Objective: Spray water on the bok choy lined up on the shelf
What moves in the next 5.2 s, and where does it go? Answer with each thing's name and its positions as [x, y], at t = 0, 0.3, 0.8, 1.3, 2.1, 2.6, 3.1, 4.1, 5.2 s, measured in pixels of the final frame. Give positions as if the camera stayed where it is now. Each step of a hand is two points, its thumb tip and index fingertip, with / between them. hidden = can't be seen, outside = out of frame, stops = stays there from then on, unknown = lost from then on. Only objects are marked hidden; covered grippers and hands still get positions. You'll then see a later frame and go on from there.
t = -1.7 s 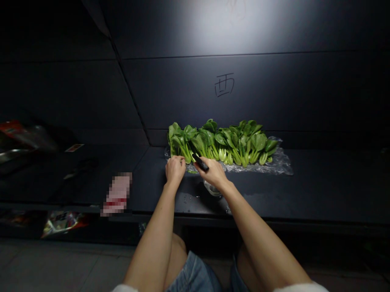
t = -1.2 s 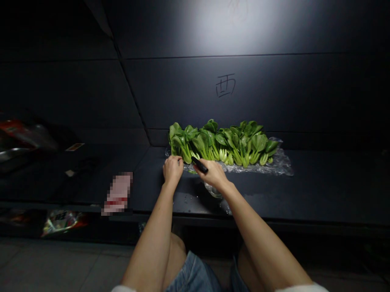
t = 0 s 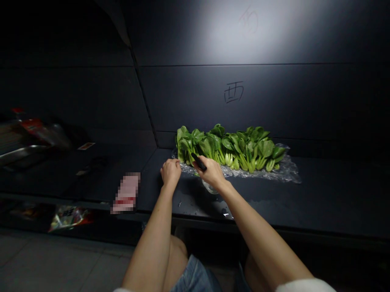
clear spray bottle with black nozzle: [208, 177] [208, 172] [202, 166] [200, 167] [205, 180] [208, 182] [215, 183] [225, 183] [230, 183]
left hand: [177, 163]/[180, 161] [176, 163]/[179, 161] [174, 163]/[176, 161] [171, 164]/[174, 161] [174, 164]/[176, 161] [176, 163]/[178, 161] [183, 162]/[185, 159] [192, 162]/[189, 151] [195, 164]/[191, 150]
right hand: [194, 163]/[196, 163] [194, 158]/[197, 158] [188, 153]/[191, 154] [186, 155]/[188, 156] [190, 169]/[192, 168] [193, 171]/[195, 170] [202, 170]/[203, 170] [211, 168]/[212, 169] [216, 167]/[216, 168]

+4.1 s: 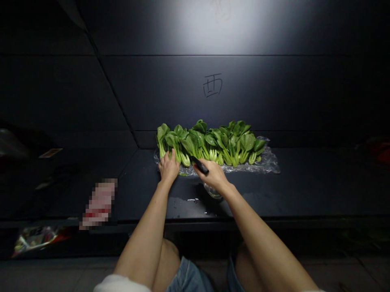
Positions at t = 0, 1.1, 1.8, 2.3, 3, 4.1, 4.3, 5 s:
clear spray bottle with black nozzle: [209, 181] [214, 181] [214, 180] [214, 180] [210, 180] [231, 178] stops
left hand: [176, 162]/[173, 150] [179, 164]/[174, 149] [177, 160]/[172, 148] [173, 157]/[167, 149] [173, 159]/[169, 151] [189, 159]/[188, 151] [189, 157]/[188, 149] [195, 159]/[195, 150]
right hand: [194, 167]/[195, 168] [199, 165]/[199, 166] [199, 165]/[199, 163] [200, 165]/[200, 164] [194, 167]/[195, 165] [217, 160]/[218, 163] stops

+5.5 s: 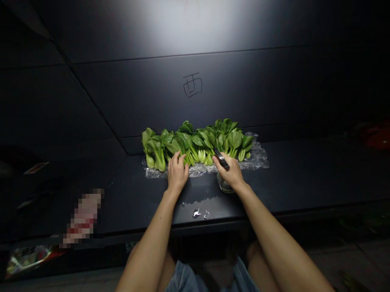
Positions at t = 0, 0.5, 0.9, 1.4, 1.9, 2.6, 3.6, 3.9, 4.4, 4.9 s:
clear spray bottle with black nozzle: [225, 176] [229, 177] [235, 178] [241, 178] [242, 179] [250, 179] [241, 180] [236, 178] [232, 175] [223, 179]
left hand: [186, 164]/[186, 156] [186, 166]/[188, 158] [189, 167]/[190, 160] stops
right hand: [214, 158]/[215, 163] [218, 158]/[219, 163] [224, 158]/[225, 164] [229, 157]/[230, 163] [231, 157]/[232, 161] [242, 157]/[241, 160] [229, 159]/[229, 162] [226, 157]/[226, 162] [223, 154]/[223, 160] [212, 159]/[213, 166]

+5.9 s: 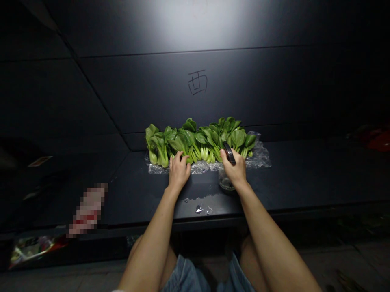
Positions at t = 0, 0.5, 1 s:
clear spray bottle with black nozzle: [227, 172] [223, 179] [230, 181]
right hand: [222, 150]/[221, 157] [212, 157]/[213, 163] [217, 160]/[218, 165]

